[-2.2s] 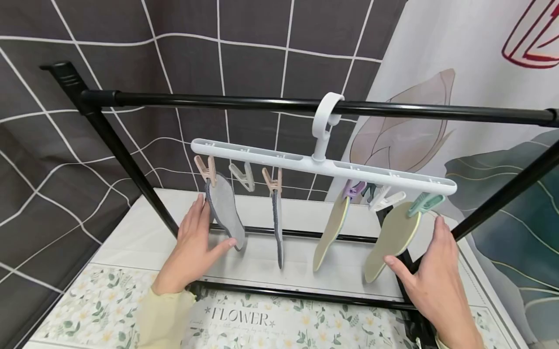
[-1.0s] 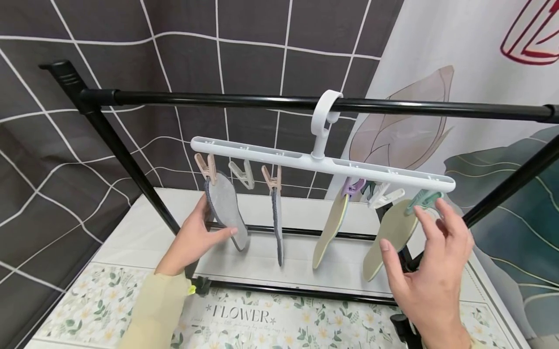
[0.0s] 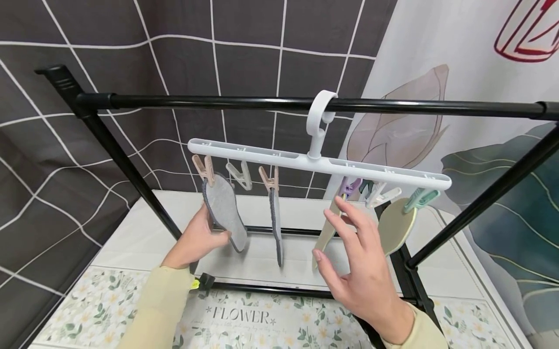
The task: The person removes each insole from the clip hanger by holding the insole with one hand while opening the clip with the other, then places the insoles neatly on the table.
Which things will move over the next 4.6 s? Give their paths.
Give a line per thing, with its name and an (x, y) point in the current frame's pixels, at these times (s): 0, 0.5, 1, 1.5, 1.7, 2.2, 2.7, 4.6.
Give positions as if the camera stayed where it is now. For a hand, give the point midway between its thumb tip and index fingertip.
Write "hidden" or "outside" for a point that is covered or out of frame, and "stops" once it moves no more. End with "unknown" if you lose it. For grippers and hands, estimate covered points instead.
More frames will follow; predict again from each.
gray insole: (224, 211) (224, 212) (224, 213) (222, 216) (219, 218) (215, 221) (213, 222) hidden
left hand: (228, 209) (228, 209) (238, 213) (235, 218) (232, 221) (230, 226) (230, 229) unknown
right hand: (325, 231) (292, 223) (271, 221) (255, 222) (248, 221) (237, 217) (229, 211) (195, 201)

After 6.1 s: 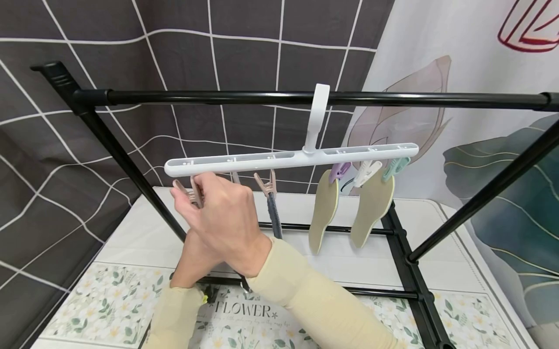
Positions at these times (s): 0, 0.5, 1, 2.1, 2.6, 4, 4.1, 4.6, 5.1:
gray insole: hidden hidden hidden hidden hidden (197, 224) (196, 227) (193, 242) (209, 262)
white clip hanger with colored pegs: (308, 157) (311, 158) (313, 157) (315, 157) (318, 156) (330, 156) (332, 156) (337, 157) (339, 157)
left hand: (234, 227) (233, 230) (234, 228) (236, 229) (231, 224) (216, 231) (216, 233) (209, 248) (217, 269)
right hand: (189, 198) (191, 195) (194, 192) (198, 188) (200, 187) (209, 188) (209, 186) (212, 180) (214, 178)

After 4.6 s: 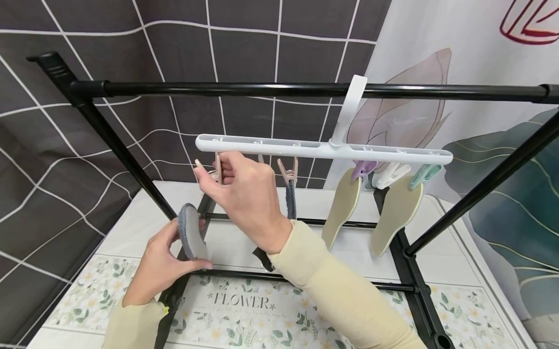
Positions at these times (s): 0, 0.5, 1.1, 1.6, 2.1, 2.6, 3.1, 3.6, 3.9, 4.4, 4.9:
gray insole: (192, 236) (208, 255) (224, 275) (237, 289) (246, 300) (247, 305) (246, 304) (247, 302) stops
left hand: (208, 241) (216, 262) (232, 282) (240, 295) (245, 317) (246, 323) (247, 321) (251, 313) (250, 311) (255, 306) (255, 297)

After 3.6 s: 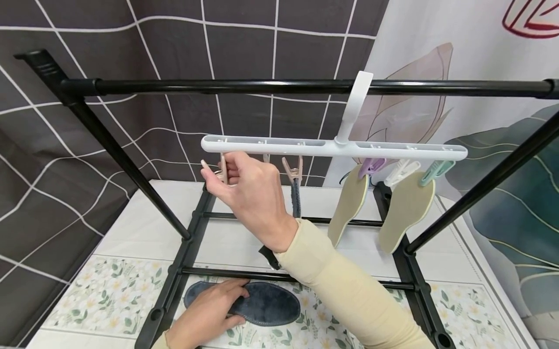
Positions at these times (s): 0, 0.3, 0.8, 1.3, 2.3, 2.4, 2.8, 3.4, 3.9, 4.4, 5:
gray insole: (295, 206) (295, 206) (295, 206) (295, 206) (295, 206) (295, 206) (295, 206) (295, 206) (295, 206) (295, 206) (288, 225)
left hand: (250, 313) (250, 311) (254, 305) (255, 297) (265, 249) (267, 245) (271, 230) (280, 213) (290, 210) (294, 216) (298, 220)
right hand: (216, 174) (216, 174) (215, 174) (213, 169) (218, 160) (219, 159) (221, 161) (238, 171) (280, 174) (300, 172) (292, 172)

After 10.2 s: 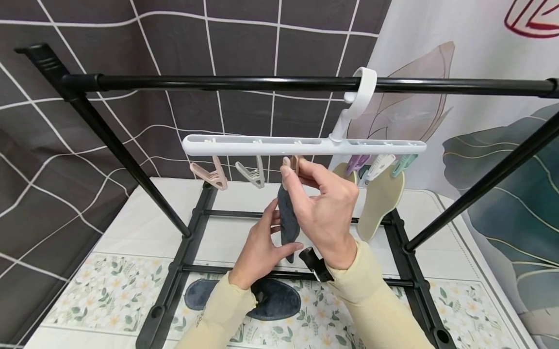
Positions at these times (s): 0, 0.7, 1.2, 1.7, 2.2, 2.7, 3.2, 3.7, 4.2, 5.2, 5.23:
gray insole: (287, 219) (282, 217) (278, 215) (275, 214) (272, 215) (267, 216) (264, 218) (258, 222) (253, 229) (247, 257) (247, 258)
white clip hanger with colored pegs: (335, 146) (336, 147) (339, 147) (339, 146) (343, 147) (345, 146) (349, 146) stops
left hand: (293, 220) (286, 219) (282, 219) (277, 218) (274, 219) (269, 219) (266, 221) (260, 226) (255, 234) (241, 257) (241, 258)
right hand: (291, 166) (293, 166) (294, 165) (295, 165) (298, 163) (300, 163) stops

